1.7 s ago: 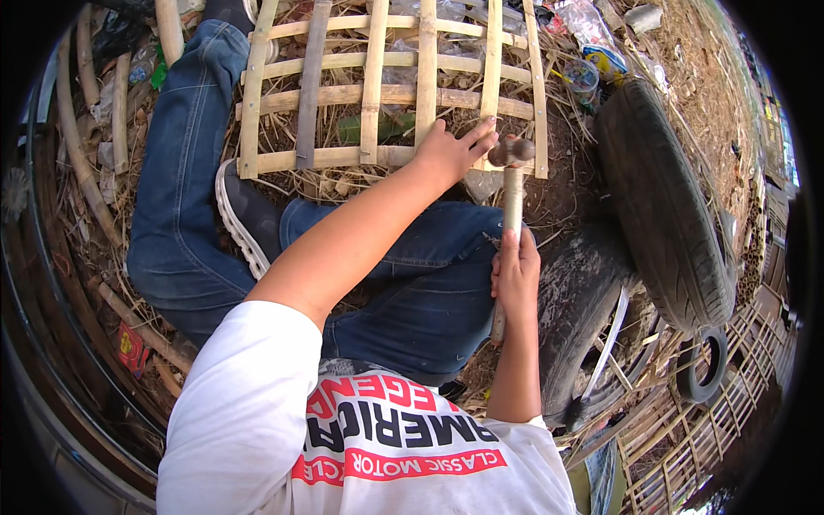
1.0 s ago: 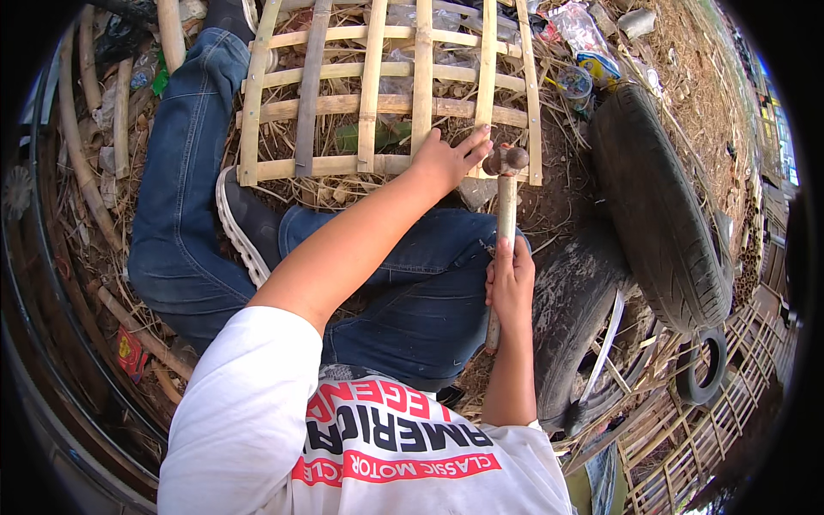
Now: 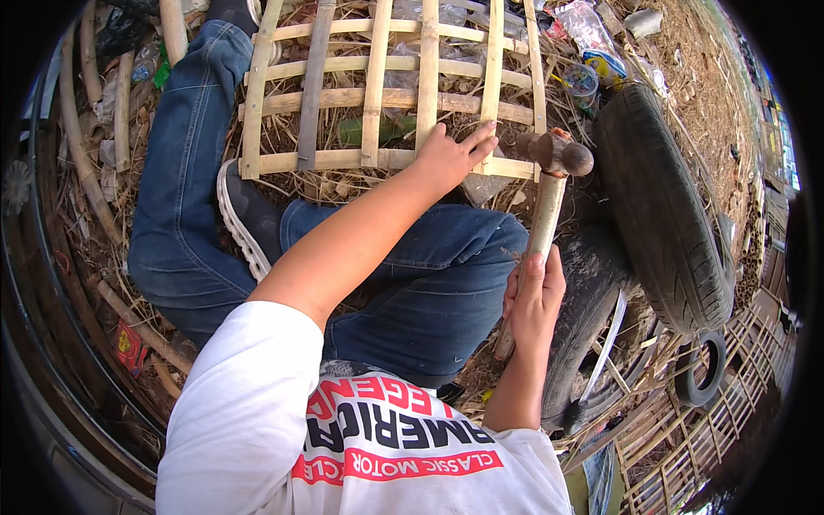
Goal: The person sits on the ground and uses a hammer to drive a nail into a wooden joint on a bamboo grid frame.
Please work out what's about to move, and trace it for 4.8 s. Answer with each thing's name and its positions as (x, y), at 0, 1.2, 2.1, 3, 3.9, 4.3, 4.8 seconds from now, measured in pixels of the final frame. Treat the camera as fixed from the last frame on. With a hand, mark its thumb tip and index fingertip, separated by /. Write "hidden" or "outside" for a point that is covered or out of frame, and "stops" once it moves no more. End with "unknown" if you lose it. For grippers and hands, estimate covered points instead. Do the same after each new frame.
ball-peen hammer with wooden handle: (542, 230) (532, 226) (543, 232) (520, 224) (532, 229) (557, 239) (548, 244)
left hand: (454, 158)/(487, 139) (453, 158)/(487, 139) (455, 158)/(491, 138) (444, 163)/(493, 138) (438, 160)/(492, 135) (442, 157)/(493, 136) (439, 169)/(492, 139)
right hand: (531, 245)/(518, 260) (523, 241)/(510, 256) (542, 246)/(524, 263) (518, 231)/(504, 250) (529, 241)/(513, 253) (552, 254)/(531, 268) (544, 261)/(525, 269)

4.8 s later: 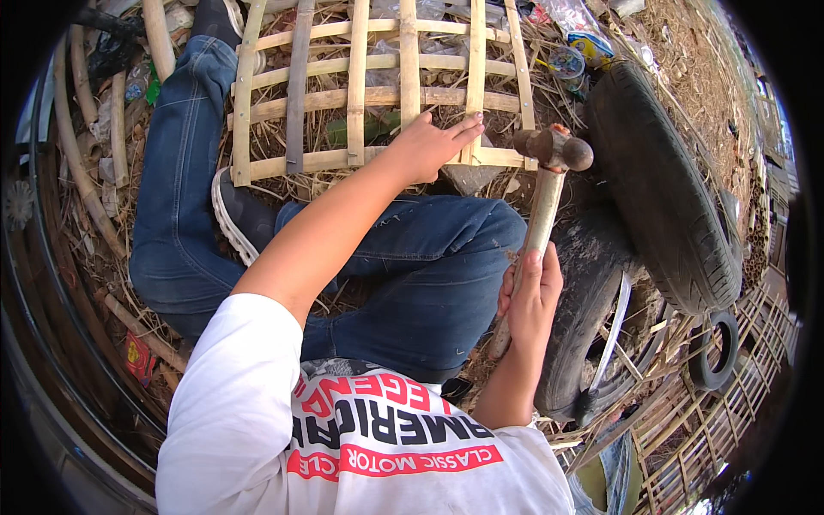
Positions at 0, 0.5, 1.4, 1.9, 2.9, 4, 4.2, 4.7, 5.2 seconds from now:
ball-peen hammer with wooden handle: (541, 227) (550, 288) (544, 255) (538, 224) hidden hidden hidden (538, 212) (538, 212)
bamboo grid frame: (382, 63) (416, 5) (430, 6) (394, 42) hidden hidden hidden hidden outside
left hand: (429, 161)/(480, 127) (467, 79)/(538, 70) (436, 87)/(518, 74) (401, 162)/(446, 121) unknown
right hand: (538, 245)/(520, 255) (540, 300)/(521, 309) (533, 263)/(520, 276) (526, 231)/(528, 238) (527, 138)/(559, 127) outside unknown

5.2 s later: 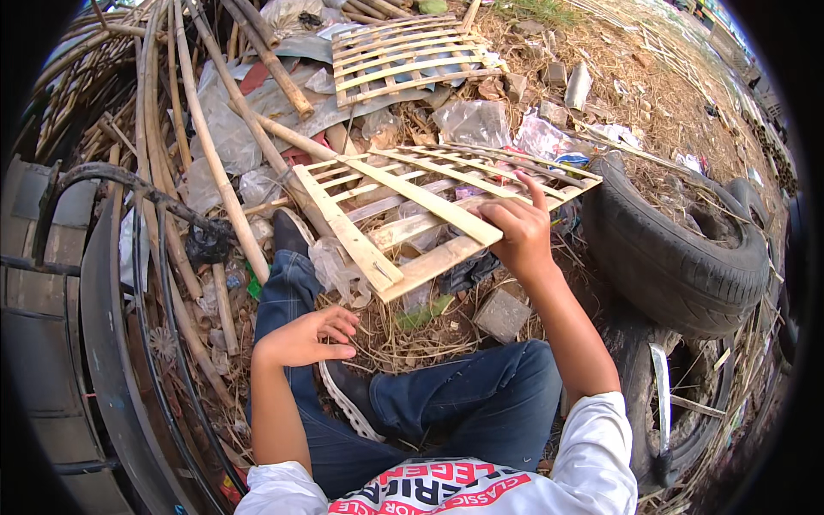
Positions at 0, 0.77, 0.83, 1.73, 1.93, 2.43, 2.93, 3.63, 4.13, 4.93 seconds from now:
bamboo grid frame: (438, 200) (430, 210) (429, 211) (461, 228) (458, 225) (447, 259) (445, 241) (450, 255) (451, 265) (449, 239)
left hand: (353, 356)/(357, 323) (378, 279)/(359, 278) (385, 280)/(360, 276) (433, 333)/(399, 287) (416, 306)/(377, 272) (370, 285)/(360, 271) (355, 261)/(352, 254) (378, 289)/(355, 301) (361, 291)/(339, 302) (413, 308)/(391, 321)
right hand: (477, 208)/(487, 213) (463, 295)/(466, 292) (465, 293)/(468, 291) (505, 305)/(506, 303) (510, 307)/(515, 306) (524, 351)/(524, 348) (480, 322)/(482, 320) (465, 343)/(467, 336) (465, 351)/(472, 347) (513, 329)/(513, 326)

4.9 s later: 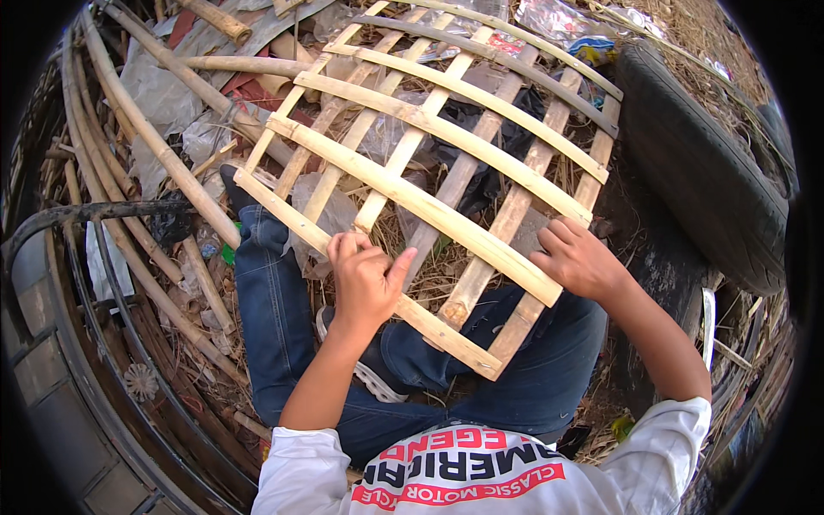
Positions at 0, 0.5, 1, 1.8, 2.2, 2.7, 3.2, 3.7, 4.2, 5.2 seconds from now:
bamboo grid frame: (444, 148) (445, 159) (460, 124) (458, 132) (460, 131) (463, 128) (449, 125) (455, 124) stops
gray stone block: hidden (531, 240) (531, 240) (531, 240) (538, 251) (542, 254) (539, 251) (540, 251) (536, 249) (554, 255)
left hand: (410, 251)/(385, 270) (400, 248)/(378, 272) (435, 196)/(412, 211) (426, 212)/(406, 226) (441, 208)/(420, 192) (516, 256)/(492, 193) (443, 191)/(416, 198) (442, 186)/(415, 190) (515, 260)/(502, 232) (521, 255)/(510, 207)
right hand: (544, 262)/(544, 258) (551, 263)/(552, 257) (546, 206)/(542, 200) (532, 258)/(545, 229) (535, 252)/(543, 236) (534, 246)/(540, 236) (531, 246)/(537, 229) (531, 247)/(541, 221) (534, 280)/(555, 225) (570, 262)/(583, 212)

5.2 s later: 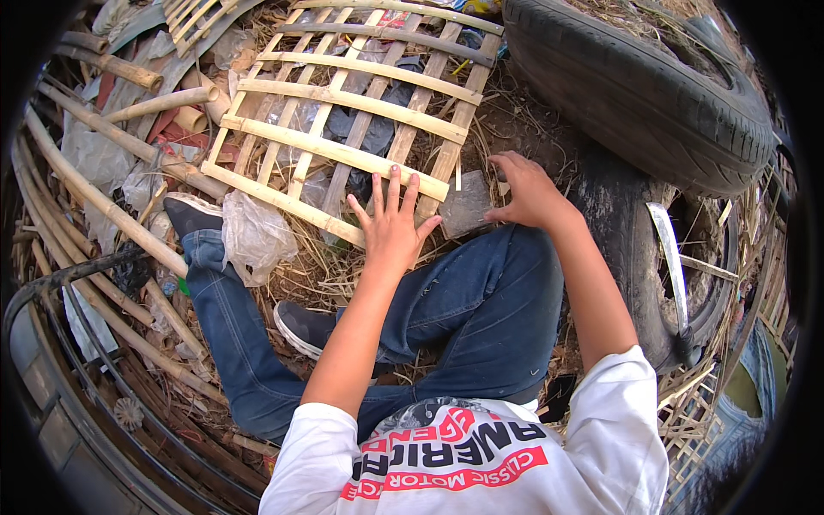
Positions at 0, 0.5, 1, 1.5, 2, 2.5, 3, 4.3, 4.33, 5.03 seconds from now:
small metal nail: hidden hidden hidden hidden hidden (575, 316) (434, 180) stops
left hand: (441, 218)/(417, 174) (440, 221)/(412, 170) (311, 281)/(259, 261) unknown
right hand: (494, 213)/(496, 159) (564, 270)/(575, 251) (566, 343)/(568, 334) (561, 325)/(563, 313) (567, 330)/(569, 313) (567, 319)/(572, 313) (440, 186)/(440, 177) (445, 198)/(440, 191) (444, 198)/(438, 191) (455, 203)/(436, 187)

